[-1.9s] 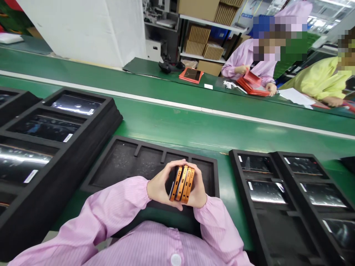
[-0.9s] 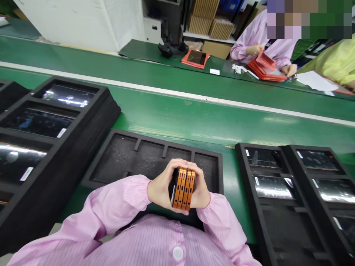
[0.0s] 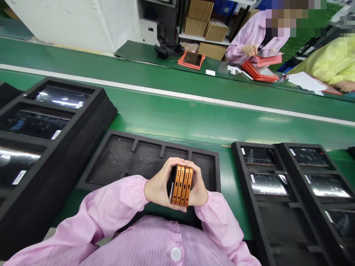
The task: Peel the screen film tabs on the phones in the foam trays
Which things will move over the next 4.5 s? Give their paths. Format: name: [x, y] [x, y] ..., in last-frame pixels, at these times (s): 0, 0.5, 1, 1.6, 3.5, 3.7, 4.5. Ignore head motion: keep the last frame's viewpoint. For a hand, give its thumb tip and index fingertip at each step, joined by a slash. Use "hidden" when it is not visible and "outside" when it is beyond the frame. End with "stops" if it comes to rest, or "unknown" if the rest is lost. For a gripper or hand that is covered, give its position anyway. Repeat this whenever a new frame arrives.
orange-edged phone: [175, 185] [174, 186] [174, 187] [173, 193] [167, 177] [163, 175] [160, 179]
orange-edged phone: [180, 185] [180, 187] [180, 188] [178, 194] [172, 177] [168, 175] [165, 180]
orange-edged phone: [185, 186] [184, 188] [184, 189] [183, 195] [178, 178] [173, 177] [171, 181]
orange-edged phone: [189, 187] [188, 188] [188, 190] [187, 196] [181, 178] [177, 177] [178, 182]
left hand: [184, 220]/[185, 165] [184, 222]/[185, 167] [184, 222]/[185, 168] [182, 226]/[186, 174] [176, 157]/[178, 144] [178, 153]/[178, 147] [164, 165]/[175, 150]

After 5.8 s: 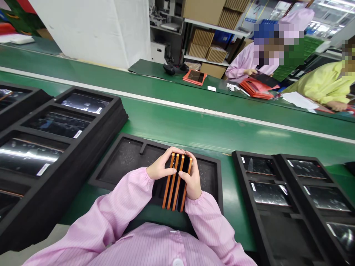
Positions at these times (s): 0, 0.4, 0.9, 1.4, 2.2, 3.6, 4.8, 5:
orange-edged phone: [168, 181] [168, 181] [167, 181] [168, 182] [168, 182] [170, 183] [171, 190] [170, 187]
orange-edged phone: [173, 181] [173, 181] [172, 182] [173, 182] [173, 183] [175, 184] [175, 191] [174, 187]
orange-edged phone: [178, 183] [179, 183] [178, 183] [178, 183] [179, 184] [181, 185] [179, 193] [178, 187]
left hand: [177, 171]/[183, 154] [174, 174]/[184, 154] [172, 181]/[183, 155] [177, 180]/[182, 156] [180, 168]/[170, 145] [177, 219]/[168, 159] [169, 188]/[178, 184] [172, 184]/[178, 176]
right hand: [181, 171]/[186, 152] [185, 175]/[186, 151] [184, 179]/[185, 152] [178, 178]/[187, 151] [174, 180]/[187, 153] [159, 220]/[194, 170] [177, 195]/[176, 186] [176, 192]/[176, 182]

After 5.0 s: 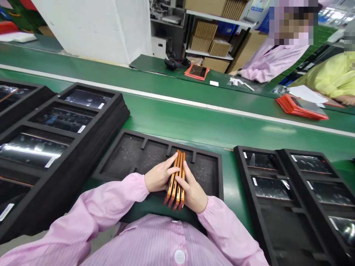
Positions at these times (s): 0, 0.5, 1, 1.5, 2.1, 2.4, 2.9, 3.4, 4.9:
orange-edged phone: [171, 180] [173, 173] [172, 172] [172, 173] [175, 168] [175, 182] [186, 189] [185, 195] [137, 161]
orange-edged phone: [176, 180] [177, 173] [176, 174] [176, 175] [179, 171] [179, 184] [191, 193] [190, 198] [146, 155]
orange-edged phone: [180, 180] [180, 174] [179, 174] [181, 175] [182, 173] [183, 186] [196, 194] [195, 200] hidden
orange-edged phone: [183, 180] [183, 174] [183, 174] [184, 176] [187, 175] [187, 189] [204, 203] [205, 218] hidden
left hand: [173, 178]/[180, 170] [163, 174]/[179, 157] [177, 156]/[182, 157] [176, 158]/[180, 153] [185, 167]/[184, 145] [179, 200]/[190, 158] [190, 238]/[208, 238] [182, 249]/[201, 259] [137, 173]/[137, 178]
right hand: [178, 185]/[177, 175] [185, 193]/[187, 164] [180, 162]/[183, 150] [182, 164]/[185, 149] [178, 169]/[200, 145] [170, 192]/[196, 164] [203, 188]/[195, 174] [198, 198]/[192, 178] unknown

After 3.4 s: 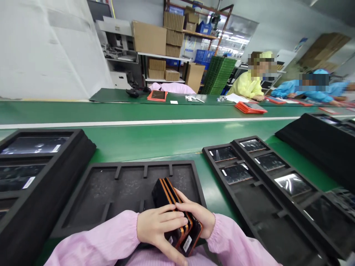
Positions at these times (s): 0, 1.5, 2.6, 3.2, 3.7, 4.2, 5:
orange-edged phone: [165, 207] [107, 192] [93, 186] [92, 189] [98, 188] stops
orange-edged phone: [172, 208] [118, 183] [129, 189] stops
orange-edged phone: [177, 209] hidden [154, 178] stops
orange-edged phone: [187, 221] hidden [192, 175] [185, 180] [182, 179] [183, 180] [203, 165]
clear screen film with red tab: hidden hidden [181, 181] [181, 182] [180, 180] [181, 179] [200, 164]
left hand: outside/[187, 262] [109, 206]/[110, 210] [96, 204]/[111, 204] [88, 207]/[107, 199] [89, 206]/[108, 199] [70, 210]/[90, 187] [169, 192]/[164, 175]

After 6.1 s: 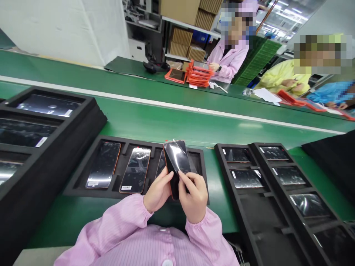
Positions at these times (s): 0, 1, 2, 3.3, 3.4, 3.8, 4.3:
orange-edged phone: [178, 168] [180, 173] [180, 176] [180, 177] [180, 177] [179, 176] hidden
clear screen film with red tab: [178, 164] [180, 173] [184, 183] [180, 184] stops
left hand: [175, 170]/[178, 159] [176, 173]/[178, 162] [168, 175]/[179, 164] stops
right hand: [185, 179]/[176, 171] [193, 161]/[197, 149] [203, 169]/[206, 166] [189, 161]/[192, 164] stops

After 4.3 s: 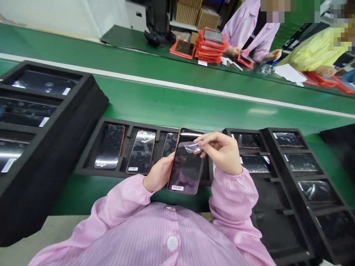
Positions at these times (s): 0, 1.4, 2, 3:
orange-edged phone: hidden [186, 162] [187, 165] [196, 159]
clear screen film with red tab: [186, 167] [185, 168] [187, 165] [196, 159]
right hand: [198, 143]/[201, 146] [198, 144]/[200, 147] [201, 152]/[209, 140] [210, 159]/[214, 150]

